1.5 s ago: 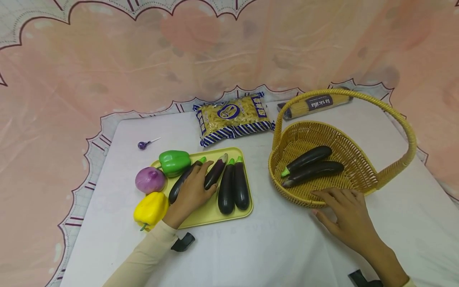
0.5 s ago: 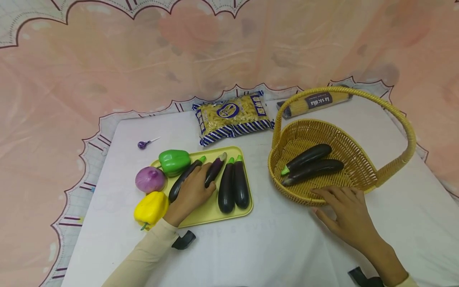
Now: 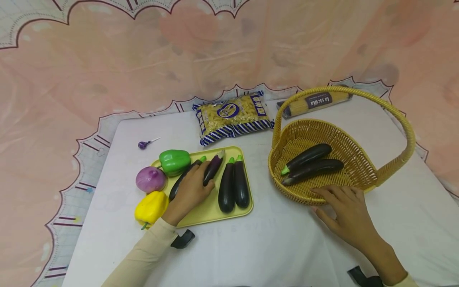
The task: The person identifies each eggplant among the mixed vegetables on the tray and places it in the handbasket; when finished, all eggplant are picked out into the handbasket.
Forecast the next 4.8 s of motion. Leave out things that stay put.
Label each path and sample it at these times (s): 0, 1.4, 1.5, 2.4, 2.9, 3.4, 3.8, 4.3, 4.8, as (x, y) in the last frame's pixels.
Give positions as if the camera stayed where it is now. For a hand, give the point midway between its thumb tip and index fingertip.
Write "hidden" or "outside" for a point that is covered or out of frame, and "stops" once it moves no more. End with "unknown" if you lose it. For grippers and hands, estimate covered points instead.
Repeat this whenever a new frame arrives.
purple eggplant with pale stem: (213, 168) (219, 163) (220, 162) (236, 160) (242, 160) (252, 159) (253, 160) (262, 159) (282, 157)
left hand: (206, 170) (212, 165) (214, 164) (229, 163) (236, 163) (245, 162) (245, 163) (255, 162) (275, 159)

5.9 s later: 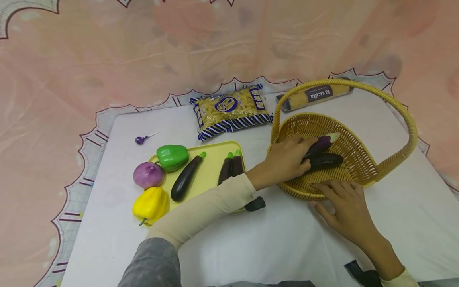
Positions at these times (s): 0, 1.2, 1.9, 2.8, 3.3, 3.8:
purple eggplant with pale stem: (318, 147) (321, 147) hidden (297, 154) stops
left hand: (308, 150) (311, 154) (311, 154) (287, 158) (253, 161) (221, 160)

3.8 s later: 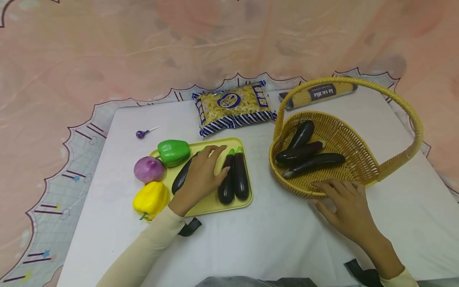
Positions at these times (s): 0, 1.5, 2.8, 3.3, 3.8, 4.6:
dark eggplant with green stem: (184, 172) (191, 166) (193, 161) (198, 158) (204, 156) (220, 153)
left hand: (223, 157) (188, 168) (185, 164) (190, 161) (197, 160) (212, 157)

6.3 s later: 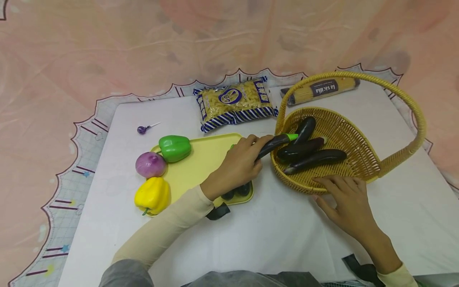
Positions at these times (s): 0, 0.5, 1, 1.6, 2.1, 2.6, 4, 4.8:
dark eggplant with green stem: (273, 145) (294, 146) (312, 146) (323, 147) (331, 149) (332, 154) (320, 163) (320, 163)
dark eggplant with green stem: (227, 195) (227, 195) (227, 195) (227, 195) (227, 195) (227, 195) (227, 195) (228, 182)
left hand: (262, 148) (279, 150) (296, 150) (309, 149) (316, 152) (320, 156) (307, 156) (254, 154)

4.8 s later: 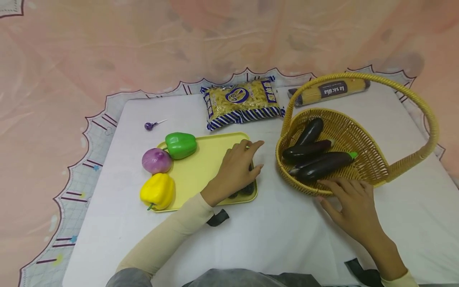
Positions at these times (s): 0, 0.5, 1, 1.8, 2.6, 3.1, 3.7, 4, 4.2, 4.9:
dark eggplant with green stem: (233, 170) (233, 173) (226, 170) (215, 159) (213, 157) (215, 153) (230, 150) (240, 148) (247, 147) (270, 144)
left hand: (259, 154) (236, 157) (226, 159) (210, 160) (207, 158) (210, 155) (223, 152) (233, 150) (240, 149) (262, 147)

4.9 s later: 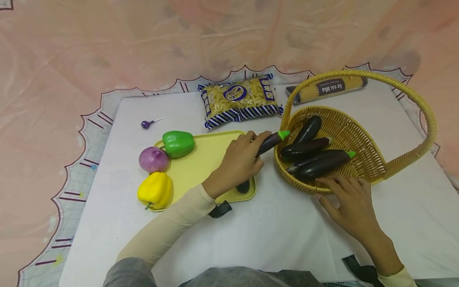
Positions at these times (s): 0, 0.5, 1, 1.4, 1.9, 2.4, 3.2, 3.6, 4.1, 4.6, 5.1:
dark eggplant with green stem: (270, 143) (282, 142) (290, 143) (293, 144) (302, 144) (311, 145) (324, 145) (327, 146) (329, 149) (329, 149) (324, 150)
left hand: (260, 145) (271, 144) (278, 145) (283, 147) (290, 146) (300, 146) (313, 146) (316, 147) (323, 149) (328, 149) (322, 147)

